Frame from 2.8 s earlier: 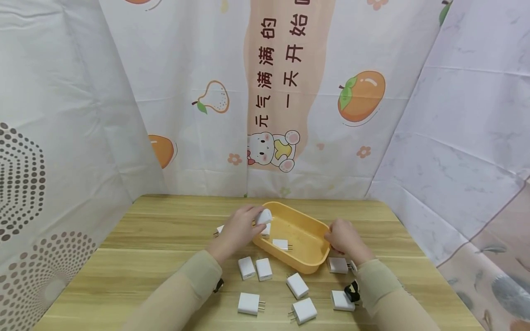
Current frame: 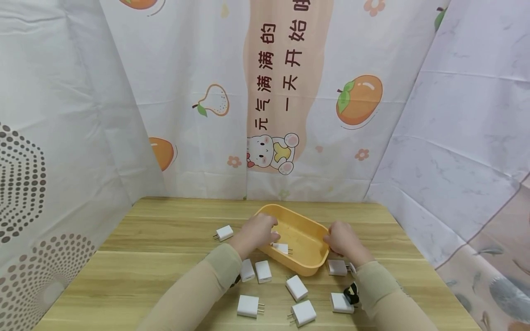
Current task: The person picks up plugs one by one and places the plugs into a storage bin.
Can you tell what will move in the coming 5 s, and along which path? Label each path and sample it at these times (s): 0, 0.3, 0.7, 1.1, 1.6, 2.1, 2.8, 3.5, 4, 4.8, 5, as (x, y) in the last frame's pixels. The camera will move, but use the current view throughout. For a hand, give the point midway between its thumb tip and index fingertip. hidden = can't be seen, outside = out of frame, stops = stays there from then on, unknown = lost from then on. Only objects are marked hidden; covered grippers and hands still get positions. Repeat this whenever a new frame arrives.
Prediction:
left hand: (282, 232) (281, 230) (277, 226) (270, 223) (263, 222) (248, 219) (238, 219) (234, 223) (229, 230) (228, 238) (228, 238)

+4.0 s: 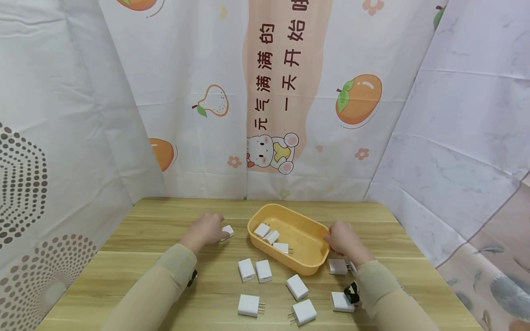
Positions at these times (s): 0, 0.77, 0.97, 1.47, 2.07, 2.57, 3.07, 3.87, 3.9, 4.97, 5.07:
white plug: (226, 232) (227, 231) (227, 231) (228, 231) (228, 232) (228, 231) (230, 226) (237, 213) (238, 213) (248, 213) (248, 213)
left hand: (230, 230) (228, 238) (228, 238) (228, 237) (226, 237) (228, 238) (233, 232) (242, 215) (242, 215) (252, 216) (253, 216)

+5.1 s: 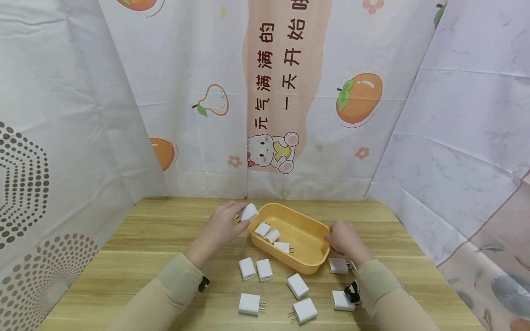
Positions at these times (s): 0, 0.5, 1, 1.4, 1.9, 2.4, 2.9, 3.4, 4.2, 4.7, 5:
white plug: (248, 212) (256, 215) (264, 216) (270, 218) (275, 221) (275, 223) (273, 222) (271, 224) (277, 227) stops
left hand: (253, 215) (261, 217) (269, 219) (275, 221) (279, 225) (279, 227) (275, 229) stops

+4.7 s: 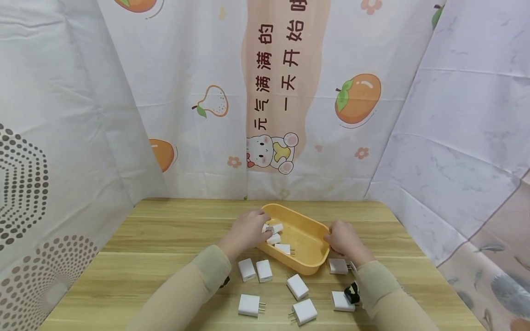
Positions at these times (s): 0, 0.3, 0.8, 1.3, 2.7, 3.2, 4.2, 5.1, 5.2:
left hand: (275, 229) (274, 228) (269, 235) (263, 243) (252, 255) (253, 266) (252, 272) stops

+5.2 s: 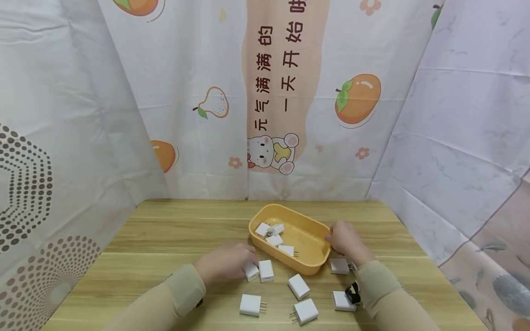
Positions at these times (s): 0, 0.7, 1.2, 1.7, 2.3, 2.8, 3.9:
white plug: (251, 270) (249, 268) (251, 258) (247, 244) (243, 242) (250, 238) (269, 226)
left hand: (255, 274) (256, 271) (254, 260) (253, 247) (249, 245) (255, 240) (274, 229)

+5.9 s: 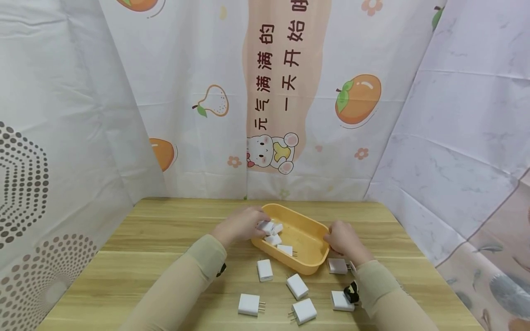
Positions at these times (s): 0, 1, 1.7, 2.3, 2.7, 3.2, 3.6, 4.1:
left hand: (273, 230) (270, 230) (267, 235) (257, 240) (256, 255) (259, 273) (259, 287) (256, 305)

